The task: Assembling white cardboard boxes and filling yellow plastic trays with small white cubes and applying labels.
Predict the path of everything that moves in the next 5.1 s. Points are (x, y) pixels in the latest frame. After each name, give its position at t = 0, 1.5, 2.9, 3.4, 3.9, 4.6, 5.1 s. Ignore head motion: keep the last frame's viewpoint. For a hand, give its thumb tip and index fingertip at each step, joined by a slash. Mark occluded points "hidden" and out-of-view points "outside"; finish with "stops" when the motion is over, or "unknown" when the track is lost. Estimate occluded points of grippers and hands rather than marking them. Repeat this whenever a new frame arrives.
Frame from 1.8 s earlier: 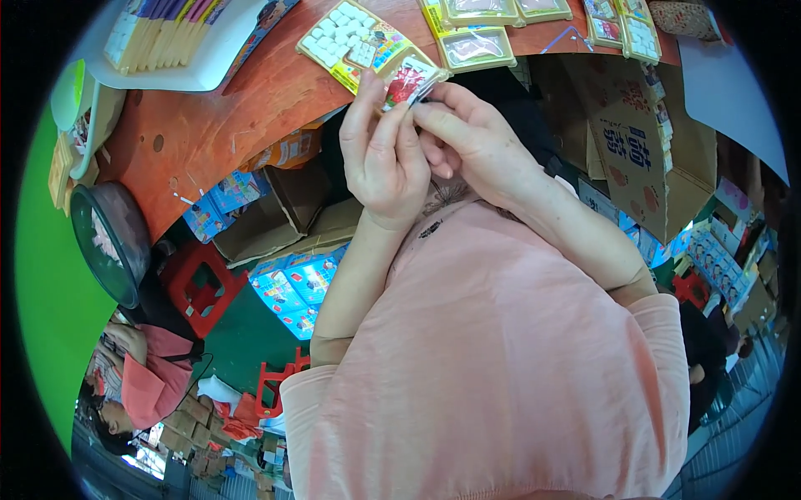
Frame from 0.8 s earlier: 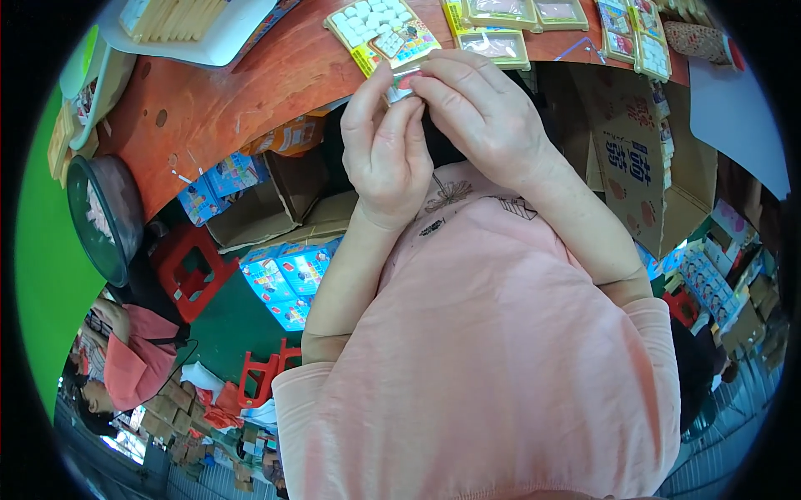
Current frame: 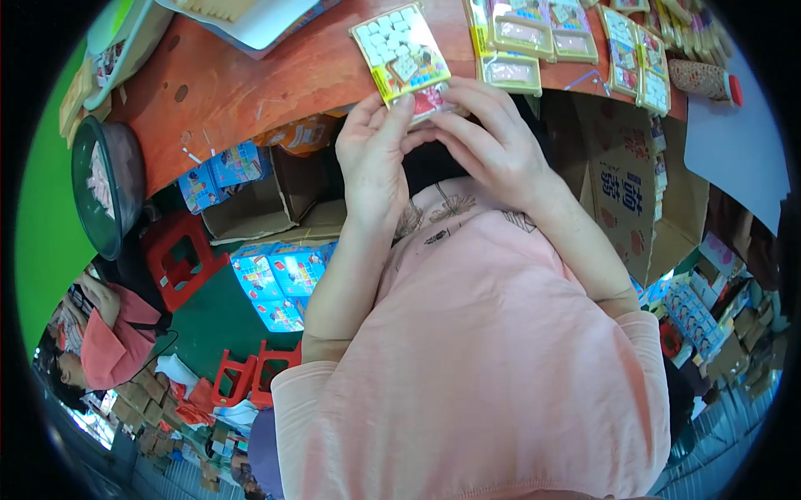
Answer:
yellow-label tray of white cubes: (405, 62) (639, 48) (651, 63) stops
yellow-label tray of white cubes: (503, 50) (489, 37) (458, 35) outside outside outside outside
pink-label tray of white cubes: (518, 18) (518, 18) outside outside outside outside outside
pink-label tray of white cubes: (569, 22) (569, 22) (524, 10) outside outside outside outside
strawberry sachet: (427, 100) hidden (654, 89) stops
left hand: (398, 95)/(394, 86) (533, 103)/(541, 52) (492, 84)/(480, 35) (466, 6)/outside outside (226, 98)/(222, 92) (134, 54)/(129, 51)
right hand: (455, 129)/(445, 106) (630, 59)/(658, 57) (505, 60)/(527, 27) outside outside outside outside

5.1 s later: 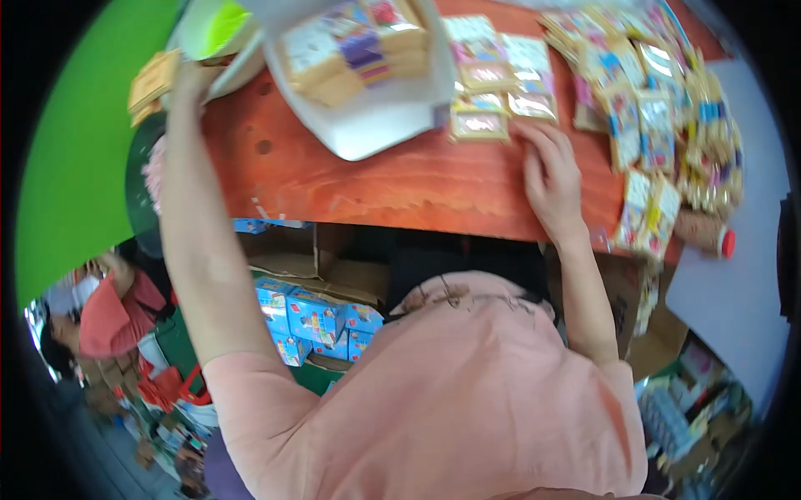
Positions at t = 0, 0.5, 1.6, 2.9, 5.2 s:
pink-label tray of white cubes: (478, 54) (478, 54) (498, 49) (485, 29) (609, 160)
pink-label tray of white cubes: (529, 79) (529, 79) (543, 84) (555, 86) (575, 186)
left hand: (226, 62)/(222, 54) (172, 77)/(173, 79) (496, 88)/(498, 71) (483, 58)/(479, 50) (541, 220)/(556, 204)
right hand: (531, 149)/(522, 128) (483, 142)/(480, 120) (541, 111)/(538, 107) (532, 106)/(521, 100) (554, 206)/(545, 191)

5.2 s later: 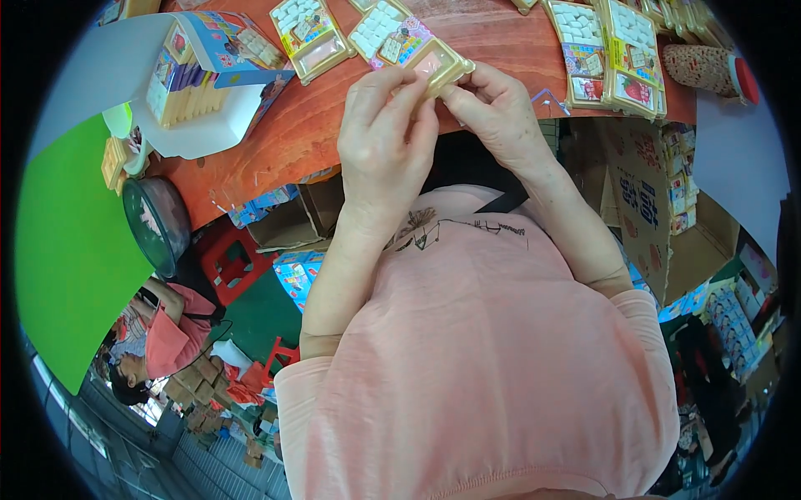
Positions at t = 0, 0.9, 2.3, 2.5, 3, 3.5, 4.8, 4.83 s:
pink-label tray of white cubes: (408, 49) (416, 37) (418, 41) (421, 42) (422, 43) (415, 39) (425, 44) (424, 46)
strawberry sachet: hidden (494, 58) (457, 71) (461, 78) (457, 77) (449, 70) (443, 69) (442, 70)
left hand: (427, 107)/(424, 80) (430, 81)/(431, 60) (447, 83)/(445, 69) (451, 85)/(449, 75) (450, 91)/(451, 82) (444, 86)/(444, 78) (448, 101)/(454, 92) (445, 101)/(451, 92)
right hand: (436, 84)/(424, 72) (500, 93)/(486, 68) (458, 73)/(461, 71) (467, 78)/(469, 69) (456, 84)/(464, 83) (457, 84)/(452, 83) (460, 82)/(449, 90) (459, 83)/(448, 92)

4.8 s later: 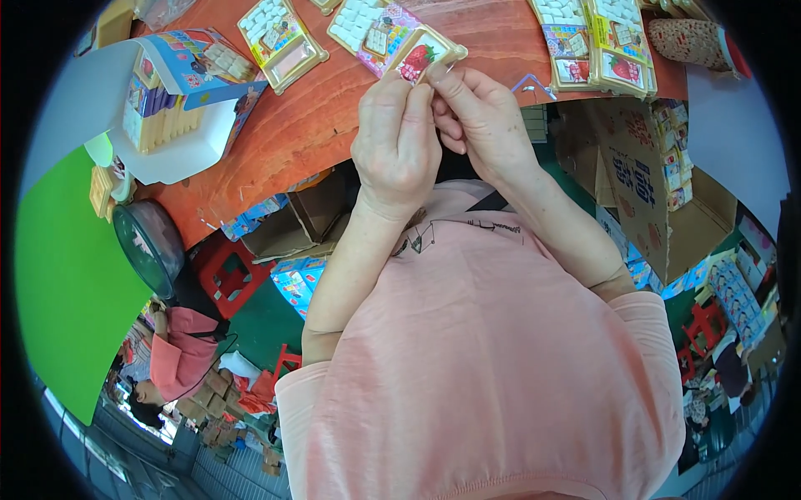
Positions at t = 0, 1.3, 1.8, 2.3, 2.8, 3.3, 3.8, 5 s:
yellow-label tray of white cubes: (282, 40) (293, 78) (324, 92) (323, 89) (329, 87) (320, 87) (331, 87) (343, 77)
pink-label tray of white cubes: (396, 39) (434, 4) (451, 17) stops
strawberry sachet: (417, 62) hidden (464, 33) stops
strawberry sachet: hidden hidden hidden hidden (119, 167) (212, 178) (388, 54) (391, 73)
strawberry sachet: hidden hidden hidden hidden (115, 173) (189, 194) (258, 141) (260, 139)
left hand: (424, 94)/(428, 84) (364, 122)/(346, 93) (149, 184)/(141, 183) (141, 138)/(132, 146) (113, 168)/(116, 166) (198, 188)/(205, 177) (280, 133)/(272, 119) (355, 136)/(339, 123)
right hand: (437, 75)/(426, 84) (391, 57)/(366, 38) (380, 84)/(356, 74) (363, 86)/(344, 78) (358, 93)/(335, 86) (343, 137)/(328, 128) (411, 64)/(400, 56) (363, 129)/(355, 115)

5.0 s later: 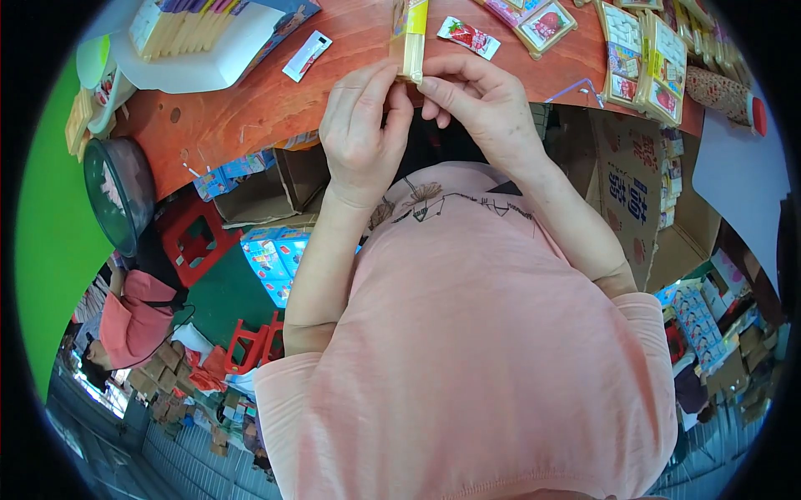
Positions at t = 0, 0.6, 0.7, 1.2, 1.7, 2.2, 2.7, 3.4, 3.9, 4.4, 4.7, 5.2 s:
yellow-label tray of white cubes: (408, 27) (374, 36) (378, 42) (381, 40) (380, 40) (381, 42) (383, 40) (381, 42) (381, 40) (383, 43) (377, 45) (374, 44)
strawberry sachet: (469, 37) (469, 37) (469, 37) (469, 37) (469, 37) (469, 37) (469, 37) (461, 35) (449, 83) (435, 79) (431, 72) (423, 81)
left hand: (401, 92)/(395, 71) (401, 103)/(398, 67) (402, 102)/(400, 68) (405, 98)/(399, 70) (402, 94)/(399, 71) (400, 99)/(397, 76) (405, 96)/(399, 71) (418, 79)/(414, 71) (421, 72)/(413, 68) (427, 85)/(424, 77) (424, 84)/(422, 79) (417, 90)/(415, 84)
right hand: (423, 85)/(411, 70) (417, 90)/(407, 73) (422, 84)/(405, 74) (431, 77)/(405, 68) (427, 81)/(405, 74) (421, 89)/(404, 80) (424, 80)/(408, 77) (471, 49)/(483, 40) (459, 90)/(470, 88) (443, 83)/(445, 85) (434, 76)/(438, 76) (433, 81)/(431, 75)

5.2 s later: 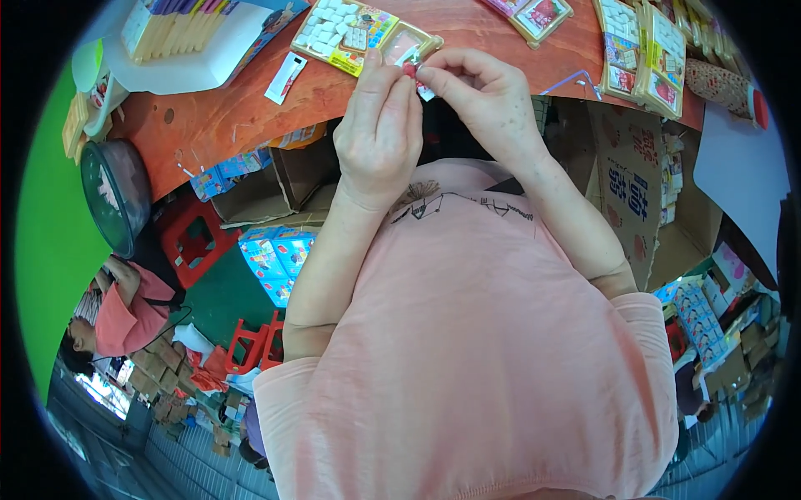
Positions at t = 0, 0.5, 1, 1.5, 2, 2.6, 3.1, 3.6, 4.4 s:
yellow-label tray of white cubes: (365, 37) (369, 37) (370, 35) (375, 36) (376, 40) (369, 33) (374, 46) (374, 46) (393, 38)
strawberry sachet: (416, 74) (425, 56) (426, 56) (418, 58) (416, 61) (411, 49) (409, 58) (409, 58) hidden
strawberry sachet: (285, 77) (285, 77) (285, 77) (285, 77) (285, 77) (284, 76) outside outside (425, 2)
left hand: (409, 83)/(406, 77) (415, 80)/(411, 76) (416, 80)/(411, 75) (422, 84)/(419, 78) (425, 95)/(419, 84) (297, 94)/(285, 85) outside outside outside
right hand: (425, 74)/(424, 68) (424, 70)/(434, 51) (435, 69)/(432, 60) (440, 68)/(420, 63) (445, 83)/(414, 56) (401, 100)/(367, 75) (443, 6)/outside (503, 0)/outside (403, 80)/(418, 16)

